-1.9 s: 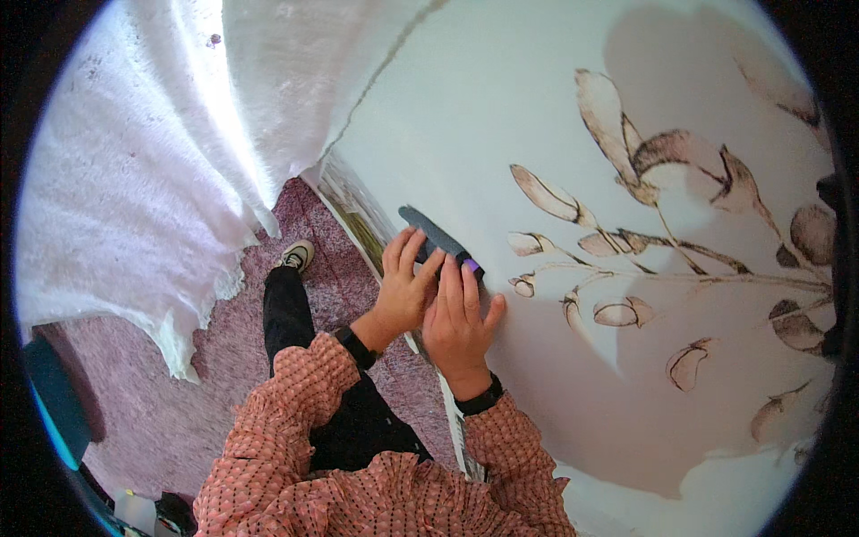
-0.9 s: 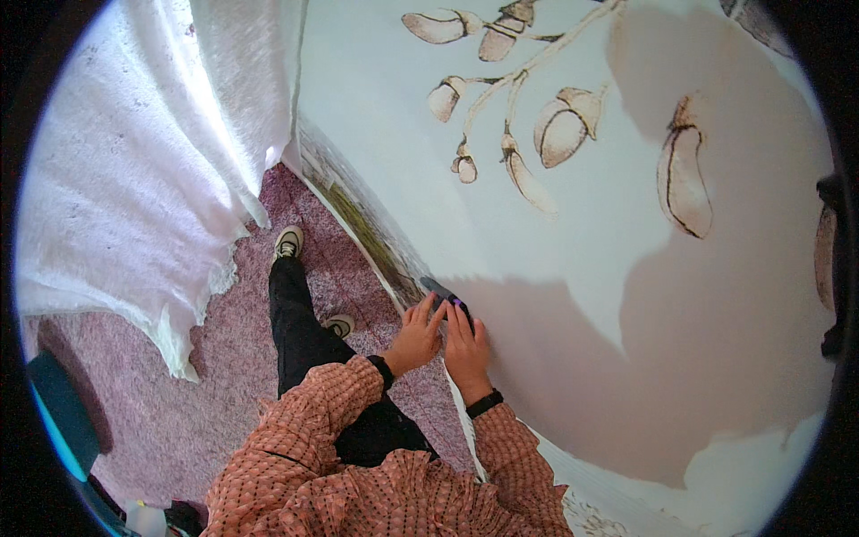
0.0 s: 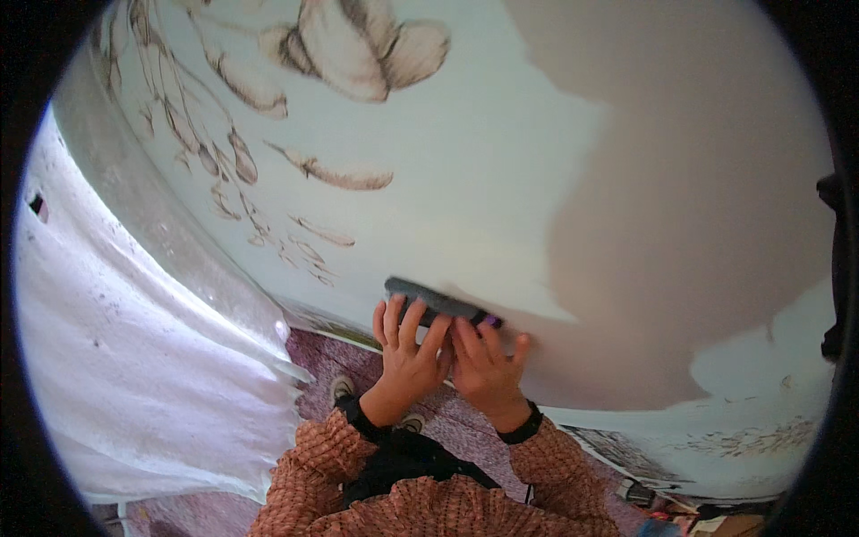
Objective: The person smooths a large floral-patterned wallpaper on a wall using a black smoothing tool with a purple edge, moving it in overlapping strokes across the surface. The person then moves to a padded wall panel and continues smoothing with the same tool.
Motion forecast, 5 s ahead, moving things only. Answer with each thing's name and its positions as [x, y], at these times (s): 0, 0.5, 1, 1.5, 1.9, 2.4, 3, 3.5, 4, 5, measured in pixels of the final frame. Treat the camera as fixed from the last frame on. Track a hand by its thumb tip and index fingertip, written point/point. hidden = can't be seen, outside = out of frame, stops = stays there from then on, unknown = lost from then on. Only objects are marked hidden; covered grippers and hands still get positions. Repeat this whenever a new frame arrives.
purple and gray cloth: [442, 305] [460, 284] [440, 211] [363, 310] [349, 374] [383, 471] outside outside outside outside
left hand: [445, 335]/[449, 314] [440, 313]/[453, 290] [407, 260]/[427, 227] [323, 328]/[321, 284] [328, 404]/[326, 349] [378, 525]/[364, 453] outside outside outside outside
right hand: [458, 348]/[457, 325] [455, 323]/[470, 292] [435, 275]/[442, 234] [382, 339]/[385, 323] [384, 398]/[379, 384] [411, 470]/[389, 458] outside outside outside outside

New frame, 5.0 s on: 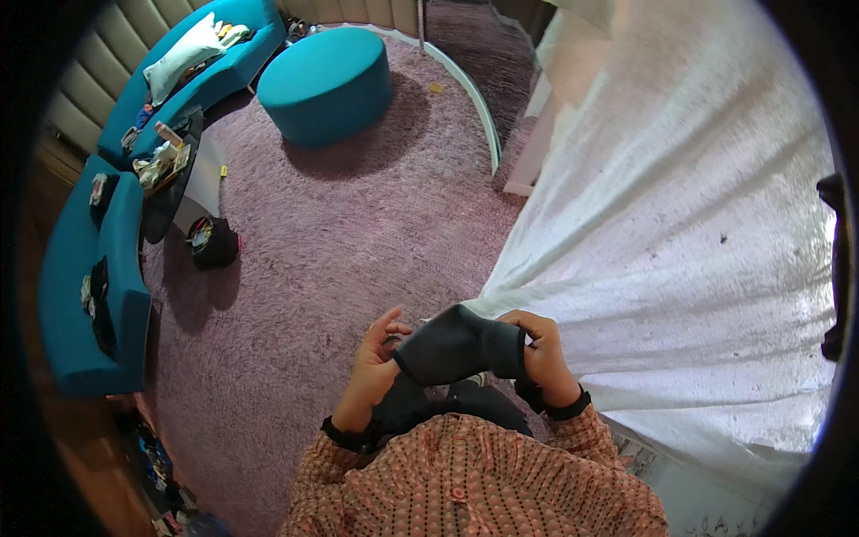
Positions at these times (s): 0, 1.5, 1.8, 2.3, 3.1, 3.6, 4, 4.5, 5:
purple and gray cloth: [459, 346] [320, 153] [321, 109] [280, 99] [247, 70] [245, 46] [244, 34] [215, 52] [195, 64]
left hand: [408, 346]/[404, 314] [275, 177]/[286, 181] [281, 140]/[277, 140] [253, 126]/[250, 121] [242, 66]/[241, 64] [233, 52]/[232, 54] [223, 40]/[227, 44] [209, 60]/[209, 60] [191, 70]/[188, 68]
right hand: [500, 337]/[495, 329] [356, 129]/[356, 128] [363, 94]/[370, 82] [315, 82]/[313, 74] [252, 78]/[247, 77] [250, 45]/[250, 48] [248, 34]/[247, 37] [217, 46]/[222, 45] [203, 58]/[203, 59]

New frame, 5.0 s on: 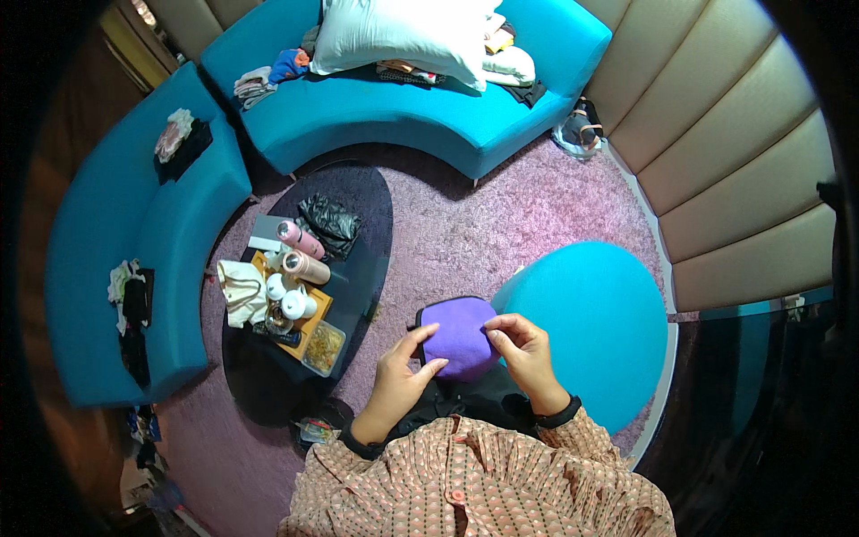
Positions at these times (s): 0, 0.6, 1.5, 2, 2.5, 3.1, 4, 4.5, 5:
purple and gray cloth: [458, 336] [505, 185] [652, 183] [679, 150] [732, 158] [791, 167] [807, 160] [805, 165] [803, 173]
left hand: [440, 359]/[432, 327] [483, 200]/[484, 176] [644, 176]/[648, 173] [671, 138]/[670, 140] [727, 151]/[730, 148] [783, 158]/[789, 148] [799, 155]/[803, 152] [796, 158]/[802, 154] [797, 176]/[802, 171]
right hand: [485, 336]/[483, 319] [527, 205]/[523, 187] [659, 183]/[660, 187] [690, 158]/[691, 161] [739, 166]/[743, 164] [796, 181]/[801, 179] [804, 166]/[809, 163] [805, 175]/[808, 171] [803, 182]/[807, 178]

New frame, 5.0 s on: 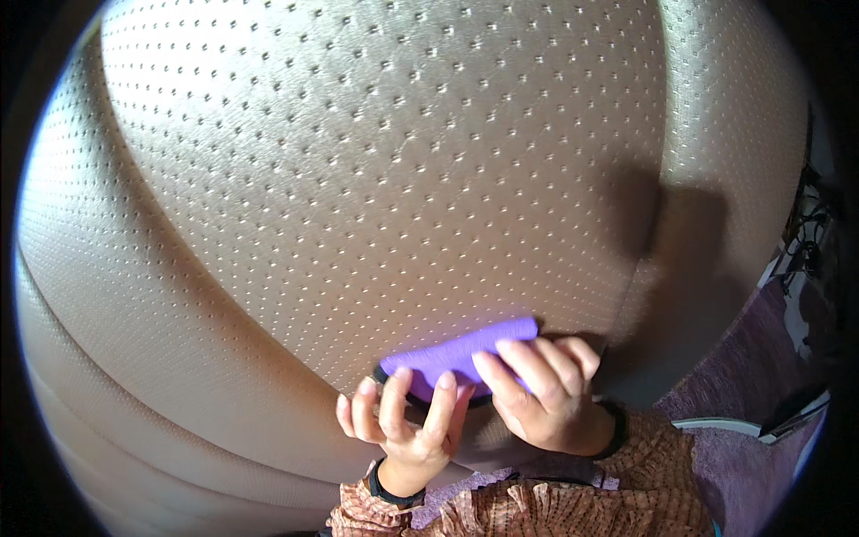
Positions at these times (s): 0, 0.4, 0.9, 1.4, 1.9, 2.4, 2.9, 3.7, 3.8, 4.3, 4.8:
purple and gray cloth: [454, 360] [490, 375] [518, 348] [547, 335] [569, 311] [555, 312] [511, 311] [431, 384] [420, 392] [376, 403] [381, 405]
left hand: [463, 389]/[446, 375] [488, 404]/[486, 386] [521, 384]/[515, 362] [544, 380]/[551, 353] [562, 372]/[569, 340] [562, 373]/[565, 341] [517, 373]/[505, 337] [460, 416]/[429, 393] [450, 420]/[415, 398] [406, 427]/[365, 405] [405, 427]/[373, 411]
right hand: [495, 390]/[481, 357] [516, 393]/[507, 367] [552, 376]/[548, 342] [578, 360]/[580, 331] [595, 341]/[605, 304] [591, 351]/[596, 311] [548, 365]/[545, 319] [461, 414]/[444, 382] [446, 420]/[429, 392] [406, 437]/[390, 409] [406, 435]/[393, 413]

